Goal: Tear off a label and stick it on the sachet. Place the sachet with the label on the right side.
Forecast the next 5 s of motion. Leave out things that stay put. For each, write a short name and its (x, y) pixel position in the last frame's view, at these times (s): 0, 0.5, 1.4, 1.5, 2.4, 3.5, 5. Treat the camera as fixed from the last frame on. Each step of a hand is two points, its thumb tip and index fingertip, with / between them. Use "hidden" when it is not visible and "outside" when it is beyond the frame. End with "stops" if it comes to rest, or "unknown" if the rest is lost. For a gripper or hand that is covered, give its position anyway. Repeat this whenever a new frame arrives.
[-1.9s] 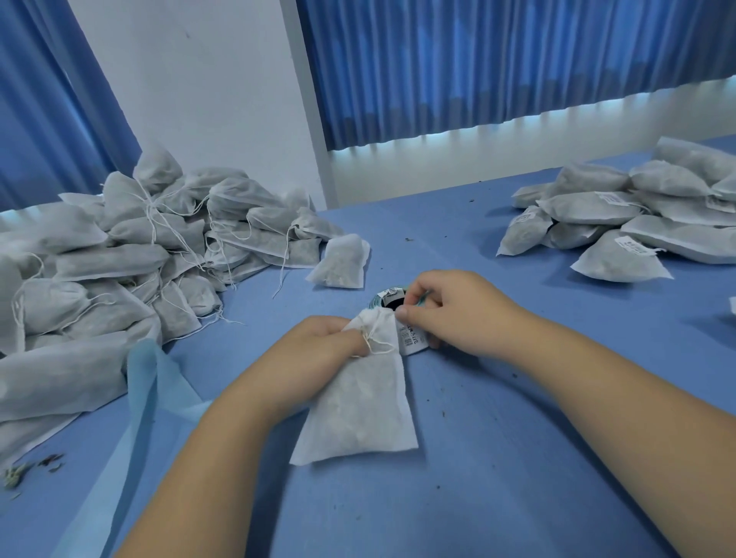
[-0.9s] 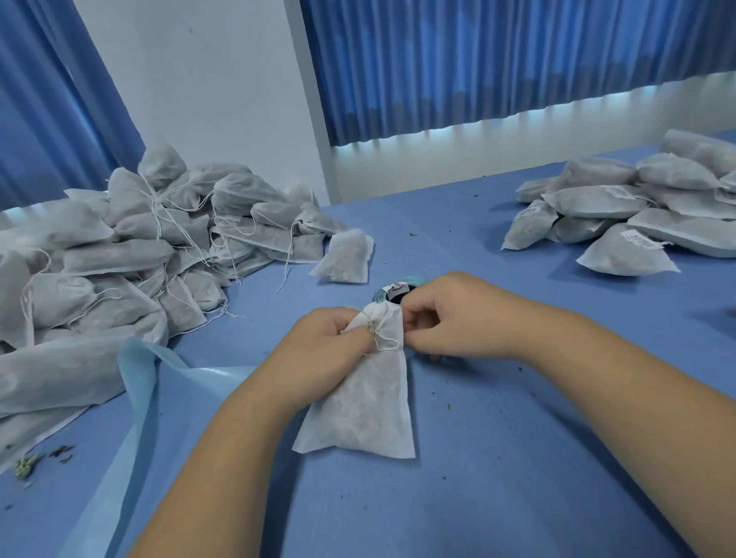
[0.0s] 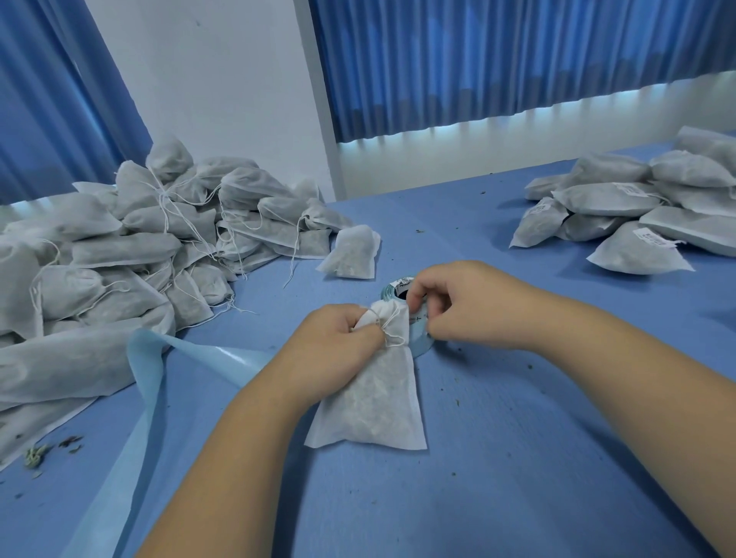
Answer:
white drawstring sachet: (375, 387) (371, 383) (407, 373) (418, 373) (405, 357) (399, 316) outside
white barcode label: hidden (449, 334) (395, 245) (388, 254) (371, 290) (384, 274) outside
label roll with blue backing strip: (401, 297) (413, 307) stops
left hand: (377, 330)/(368, 346) (368, 332)/(356, 348) (409, 311)/(424, 312) (405, 321)/(428, 316) (381, 315)/(421, 298) (394, 279)/(396, 261) (659, 181)/(669, 182)
right hand: (439, 318)/(412, 317) (467, 335)/(446, 310) (422, 264)/(387, 243) (414, 272)/(385, 249) (406, 279)/(379, 284) (373, 278)/(382, 265) outside

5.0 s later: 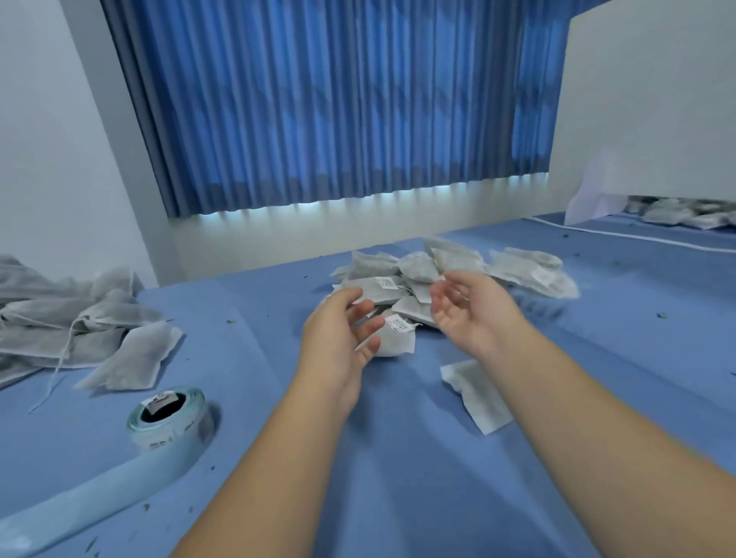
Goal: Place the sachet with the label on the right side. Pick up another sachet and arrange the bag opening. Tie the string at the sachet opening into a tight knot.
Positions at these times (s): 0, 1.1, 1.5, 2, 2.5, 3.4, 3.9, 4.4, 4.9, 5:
white drawstring sachet: hidden outside outside outside outside (6, 411) outside outside outside outside
left hand: (359, 293)/(366, 293) outside outside outside outside outside/(22, 382) outside outside outside outside
right hand: (439, 275)/(441, 276) (51, 379)/(28, 392) (50, 388)/(23, 400) (35, 390)/(15, 402) outside/(4, 345) outside/(30, 391) outside outside outside/(0, 339) outside

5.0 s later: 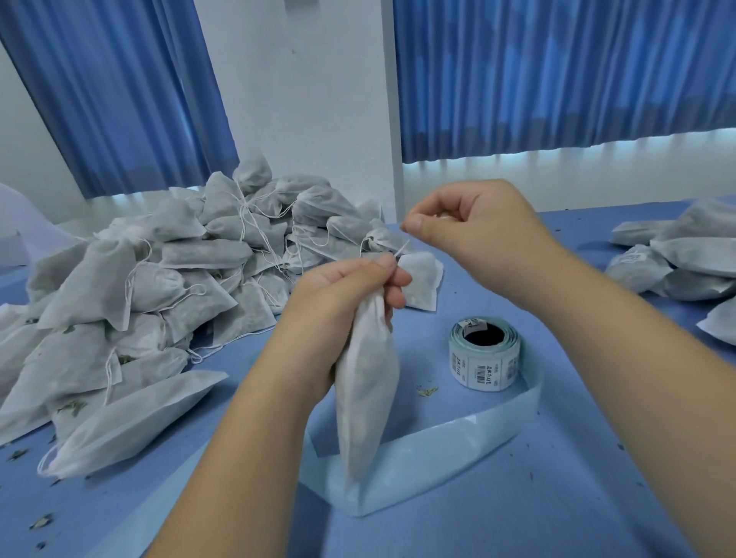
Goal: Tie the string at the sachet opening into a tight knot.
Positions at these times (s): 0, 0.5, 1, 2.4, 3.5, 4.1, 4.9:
white drawstring sachet: (367, 382) (361, 383) (372, 406) (381, 400) (382, 383) (374, 393) (369, 398)
left hand: (397, 259)/(412, 285) (386, 261)/(405, 291) (383, 276)/(377, 285) (409, 295)/(414, 311) (392, 273)/(397, 291) (398, 278)/(404, 298) (395, 282)/(395, 298)
right hand: (402, 221)/(411, 232) (387, 267)/(403, 282) (403, 242)/(400, 240) (413, 292)/(410, 310) (393, 283)/(403, 267) (402, 286)/(403, 298) (401, 282)/(402, 291)

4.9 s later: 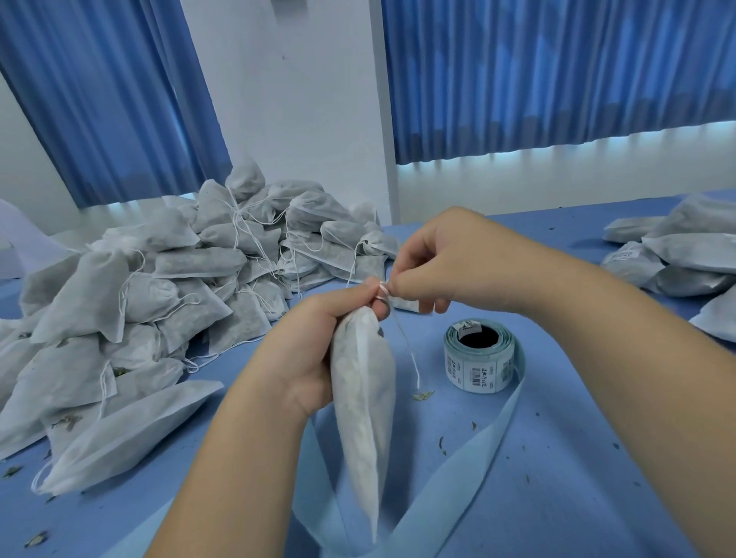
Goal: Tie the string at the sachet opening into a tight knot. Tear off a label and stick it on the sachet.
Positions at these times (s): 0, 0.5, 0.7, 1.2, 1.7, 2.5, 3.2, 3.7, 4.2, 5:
white drawstring sachet: (363, 405) (367, 394) (373, 395) (358, 394) (342, 386) (380, 388) (370, 321) (365, 317) (467, 393) (484, 456)
label roll with blue backing strip: (480, 357) (480, 357) (480, 357) (480, 357) (480, 357) (480, 357) (480, 357) (480, 357) (486, 349) (495, 339)
left hand: (387, 288)/(386, 304) (376, 277)/(380, 291) (379, 275)/(381, 293) (385, 282)/(386, 300) (365, 272)/(364, 298) (405, 335)/(380, 361) (349, 274)/(368, 293) (367, 291)/(386, 285) (483, 362)/(464, 366) (500, 407)/(479, 406)
right hand: (393, 287)/(395, 297) (376, 284)/(389, 290) (375, 283)/(387, 293) (393, 265)/(398, 270) (410, 260)/(419, 264) (437, 227)/(463, 224) (370, 300)/(359, 303) (379, 301)/(345, 290) (535, 349)/(486, 336) (506, 363)/(484, 351)

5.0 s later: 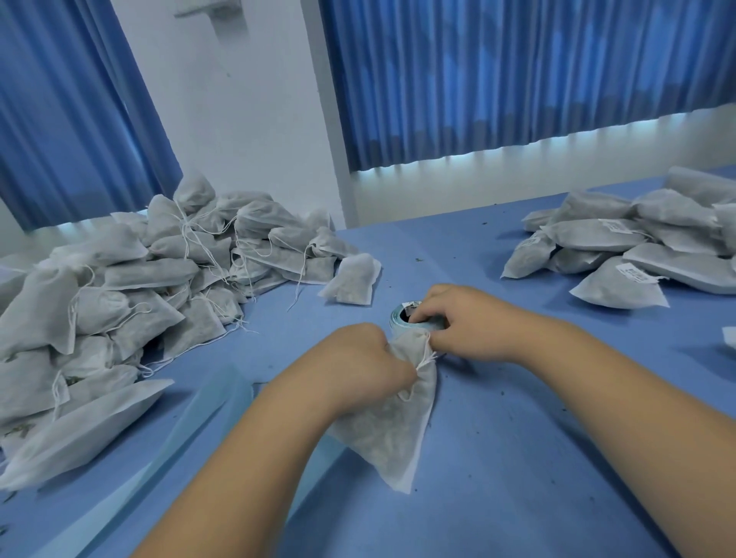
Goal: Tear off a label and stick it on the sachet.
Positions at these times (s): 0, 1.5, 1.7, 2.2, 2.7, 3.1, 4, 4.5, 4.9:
white drawstring sachet: (393, 412) (348, 368) (344, 374) (355, 380) (356, 380) (357, 381) (394, 388) (393, 378) (379, 369)
white barcode label: hidden (401, 353) (396, 352) (403, 360) (412, 368) (434, 369) (373, 295) (378, 286) (375, 302)
label roll with blue backing strip: (412, 319) (398, 331) (399, 319) (404, 317) (394, 326) (422, 326) stops
left hand: (407, 372)/(389, 371) (349, 348)/(368, 346) (348, 355)/(373, 352) (353, 358)/(378, 357) (355, 363)/(374, 360) (353, 362)/(372, 360) (393, 346)/(407, 348) (384, 359)/(406, 348) (374, 344)/(404, 330)
right hand: (421, 338)/(405, 330) (398, 352)/(396, 330) (390, 365)/(387, 349) (403, 359)/(399, 361) (422, 363)/(401, 346) (449, 362)/(425, 348) (393, 305)/(372, 295) (398, 293)/(386, 290) (393, 310)/(377, 313)

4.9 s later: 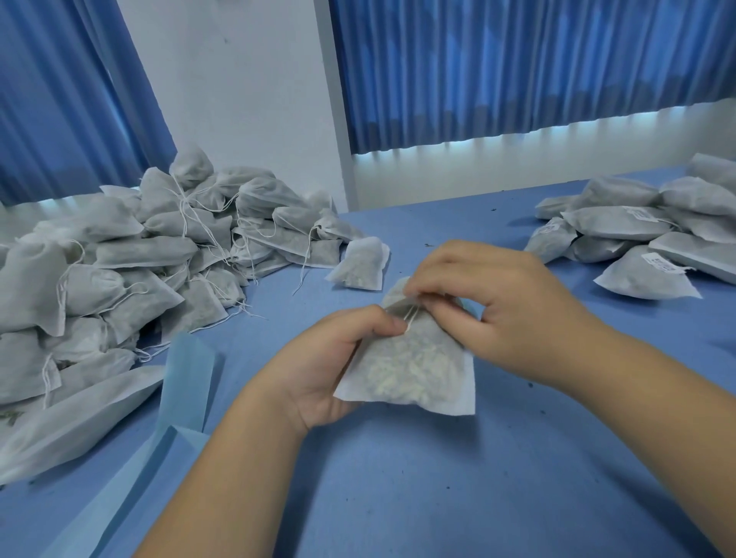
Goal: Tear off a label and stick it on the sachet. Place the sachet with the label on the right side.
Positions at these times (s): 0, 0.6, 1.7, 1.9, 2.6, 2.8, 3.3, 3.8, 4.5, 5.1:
white drawstring sachet: (412, 359) (397, 351) (423, 337) (424, 329) (683, 180) outside hidden hidden hidden hidden
white drawstring sachet: (74, 423) (74, 423) (74, 423) (74, 423) (74, 423) (74, 423) (74, 423) (74, 423) (61, 383) (183, 269)
white barcode label: (409, 286) (404, 313) (417, 317) (418, 311) (708, 160) outside hidden hidden hidden hidden
left hand: (405, 331)/(437, 316) (391, 323)/(425, 308) (427, 321)/(428, 309) (433, 327)/(431, 301) (601, 234)/(572, 214) (566, 229)/(564, 212) (367, 256)/(374, 255) (211, 325)/(214, 319) (136, 366)/(124, 366) (245, 251)/(250, 253)
right hand: (425, 295)/(407, 298) (434, 314)/(375, 306) (411, 289)/(421, 314) (413, 277)/(427, 308) (655, 205)/(658, 201) (686, 199)/(692, 198) (390, 236)/(389, 239) (324, 301)/(311, 308) (285, 336)/(271, 347) (291, 272)/(284, 286)

